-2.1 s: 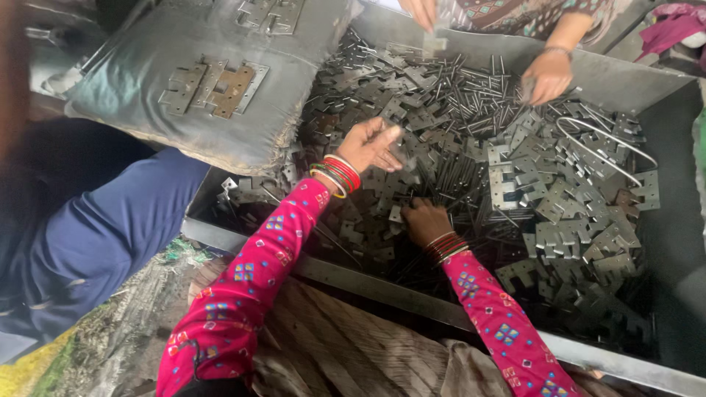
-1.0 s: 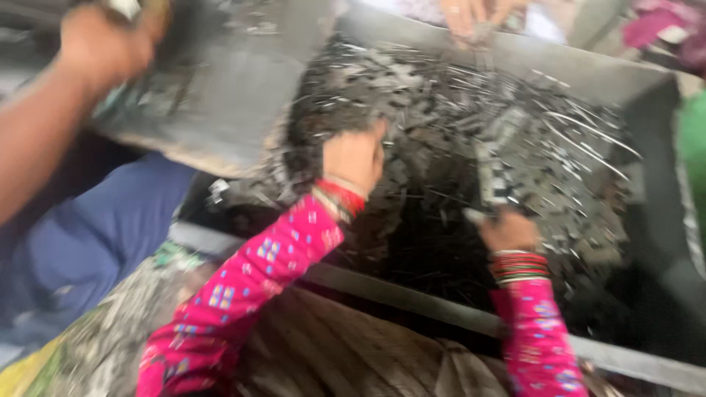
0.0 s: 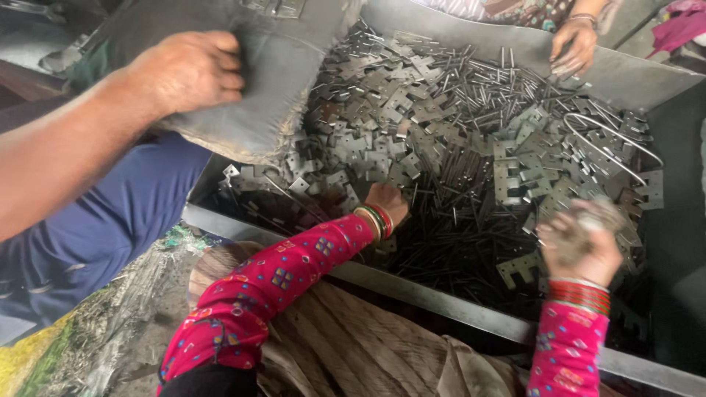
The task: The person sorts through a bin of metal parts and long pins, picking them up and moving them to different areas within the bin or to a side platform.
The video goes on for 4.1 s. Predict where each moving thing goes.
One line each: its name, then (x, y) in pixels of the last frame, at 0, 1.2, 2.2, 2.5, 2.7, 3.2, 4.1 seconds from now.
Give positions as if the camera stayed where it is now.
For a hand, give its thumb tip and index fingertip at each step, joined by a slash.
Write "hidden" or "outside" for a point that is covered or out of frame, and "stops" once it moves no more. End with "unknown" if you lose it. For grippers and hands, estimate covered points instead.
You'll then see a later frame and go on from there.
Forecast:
rusty brown hinge leaf: (576, 229) (446, 186) (240, 68) stops
shiny steel hinge leaf: hidden hidden hidden (576, 226) (521, 216) (407, 162) (427, 138)
left hand: (395, 212)/(392, 212) (433, 205)/(429, 189) (389, 147)/(391, 139) (385, 243)/(384, 240) (388, 223)/(389, 218) (399, 154)/(402, 148) (413, 157)/(420, 135)
right hand: (587, 218)/(578, 206) (466, 199)/(446, 201) (539, 199)/(541, 189) (594, 221)/(583, 194) (525, 200)/(516, 184) (505, 185)/(504, 179) (519, 224)/(542, 223)

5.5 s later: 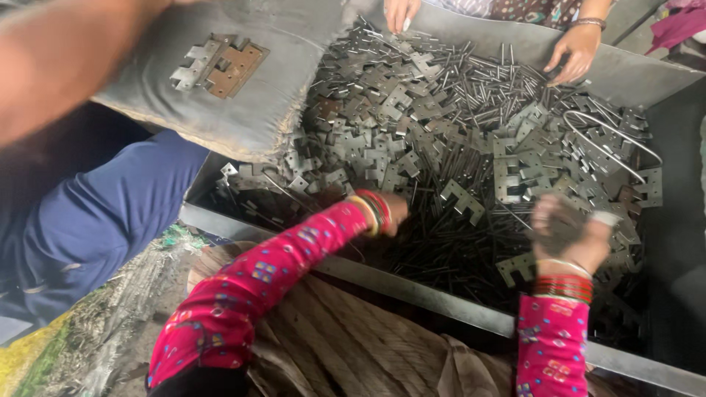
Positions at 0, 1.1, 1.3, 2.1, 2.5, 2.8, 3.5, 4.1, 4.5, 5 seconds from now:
grey steel hinge leaf: (563, 226) (444, 197) (427, 173) (227, 61) (227, 61) hidden hidden hidden hidden hidden
grey steel hinge leaf: hidden hidden hidden (478, 182) (544, 214) (461, 197) (198, 65) hidden hidden hidden
grey steel hinge leaf: hidden hidden hidden hidden hidden hidden (529, 201) (426, 183) (236, 30) (232, 68)
left hand: (390, 230)/(392, 223) (450, 199)/(439, 199) (418, 187)/(418, 173) (375, 117)/(371, 101) (382, 224)/(383, 217) (381, 194)/(377, 194) (369, 185)/(366, 180) (413, 189)/(416, 175) (228, 58)/(229, 35) (403, 188)/(401, 185)
right hand: (623, 217)/(560, 200) (466, 194)/(454, 195) (451, 196)/(450, 193) (482, 192)/(483, 181) (598, 199)/(559, 201) (445, 196)/(459, 195) (545, 183)/(533, 181) (448, 213)/(440, 204) (503, 268)/(515, 264) (533, 246)/(533, 227)

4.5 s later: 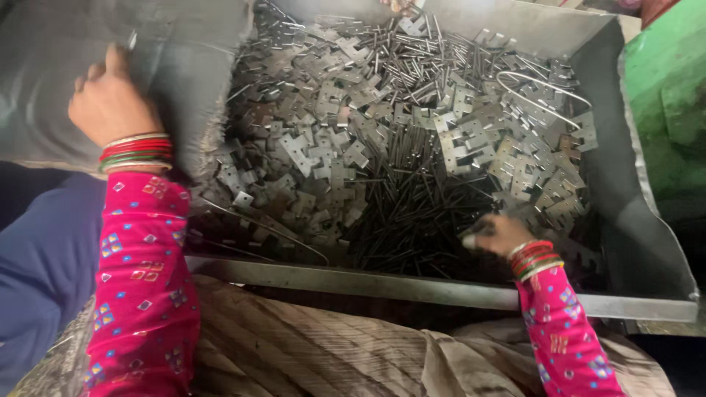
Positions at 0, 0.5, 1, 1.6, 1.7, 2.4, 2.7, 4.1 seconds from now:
grey steel hinge leaf: (132, 46) (141, 88) hidden hidden hidden hidden hidden hidden
shiny steel hinge leaf: hidden (466, 215) (459, 177) (334, 124) (343, 137) (260, 68) (149, 61) hidden
tarnished steel hinge leaf: hidden hidden hidden hidden hidden hidden (515, 205) (327, 115)
left hand: (130, 79)/(123, 53) (355, 180)/(354, 177) (350, 184)/(351, 180) (315, 100)/(335, 107) (343, 128)/(350, 124) (242, 104)/(243, 92) (133, 90)/(127, 78) (310, 126)/(315, 105)
right hand: (469, 238)/(480, 231) (489, 212)/(487, 194) (451, 177)/(446, 166) (479, 158)/(471, 159) (479, 171)/(467, 169) (508, 222)/(527, 212) (507, 221)/(526, 208) (442, 165)/(442, 156)

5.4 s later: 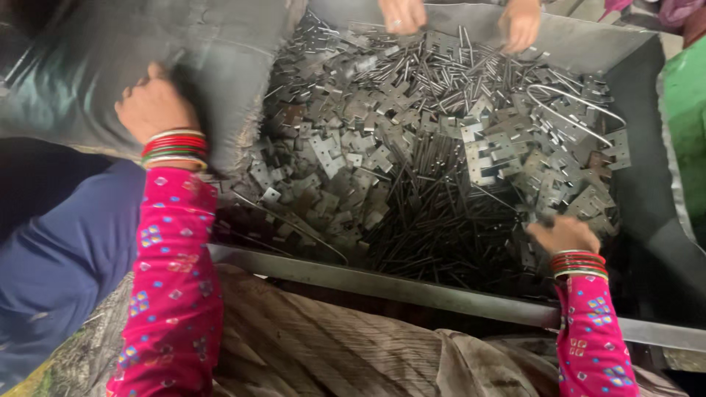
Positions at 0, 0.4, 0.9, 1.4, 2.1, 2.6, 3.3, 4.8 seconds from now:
tarnished steel hinge leaf: (174, 64) (162, 90) hidden hidden hidden hidden hidden hidden
grey steel hinge leaf: hidden (554, 185) (459, 188) (376, 152) (402, 179) (157, 64) (124, 92) (124, 92)
long steel pin: hidden hidden hidden (436, 204) hidden hidden (125, 91) (125, 91)
grey steel hinge leaf: hidden hidden hidden hidden hidden hidden (534, 213) (315, 70)
left hand: (161, 88)/(159, 80) (365, 165)/(346, 163) (353, 176)/(353, 176) (360, 139)/(360, 115) (389, 184)/(395, 166) (157, 86)/(149, 72) (356, 181)/(359, 173) (298, 101)/(298, 75)
right hand: (528, 234)/(548, 225) (594, 203)/(586, 203) (439, 196)/(447, 190) (464, 197)/(461, 189) (445, 216)/(452, 208) (554, 191)/(566, 197) (559, 191)/(540, 182) (514, 219)/(536, 220)

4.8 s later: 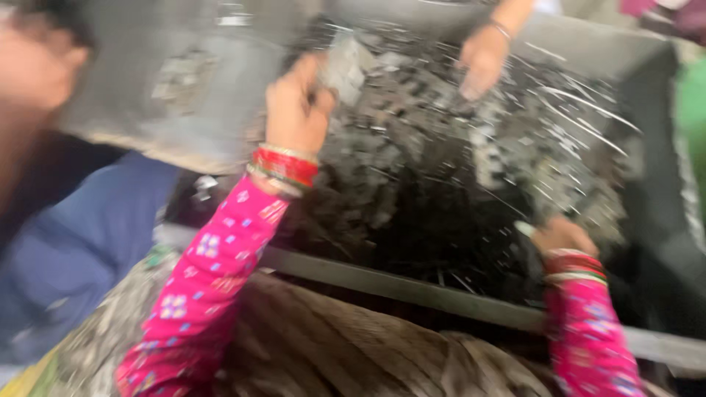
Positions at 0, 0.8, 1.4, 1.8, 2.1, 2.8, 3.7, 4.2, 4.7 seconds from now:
grey steel hinge leaf: (345, 66) (193, 72) (193, 72) (193, 72) (193, 72) hidden hidden hidden hidden
grey steel hinge leaf: hidden hidden (575, 214) (378, 168) (381, 158) (430, 207) (173, 81) stops
grey steel hinge leaf: hidden hidden hidden hidden hidden hidden hidden (585, 163) (392, 171)
left hand: (324, 97)/(326, 71) (370, 173)/(368, 169) (376, 163)/(365, 149) (379, 151)/(371, 139) (387, 150)/(384, 143) (443, 217)/(430, 196) (368, 149)/(365, 138) (371, 190)/(369, 190) (382, 158)/(385, 159)
right hand: (528, 226)/(551, 229) (519, 226)/(530, 219) (572, 207)/(564, 186) (444, 214)/(443, 207) (434, 236)/(434, 219) (442, 197)/(426, 199) (500, 200)/(524, 201) (598, 207)/(593, 185) (433, 228)/(430, 211)

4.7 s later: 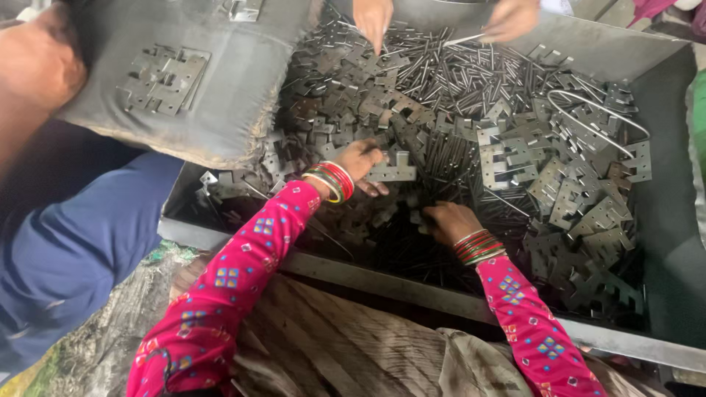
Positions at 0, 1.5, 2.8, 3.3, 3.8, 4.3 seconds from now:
grey steel hinge leaf: (390, 168) (215, 45) (238, 80) (238, 80) (238, 80) hidden
shiny steel hinge leaf: hidden hidden (416, 193) (417, 171) (428, 204) (400, 190)
left hand: (381, 155)/(384, 157) (221, 64)/(210, 31) (408, 201)/(406, 194) (402, 163)/(410, 166) (412, 183)/(418, 197) (404, 197)/(398, 187)
right hand: (432, 225)/(428, 208) (516, 251)/(523, 233) (526, 248)/(549, 240) (538, 225)/(553, 209) (527, 236)/(543, 205) (556, 206)/(561, 193)

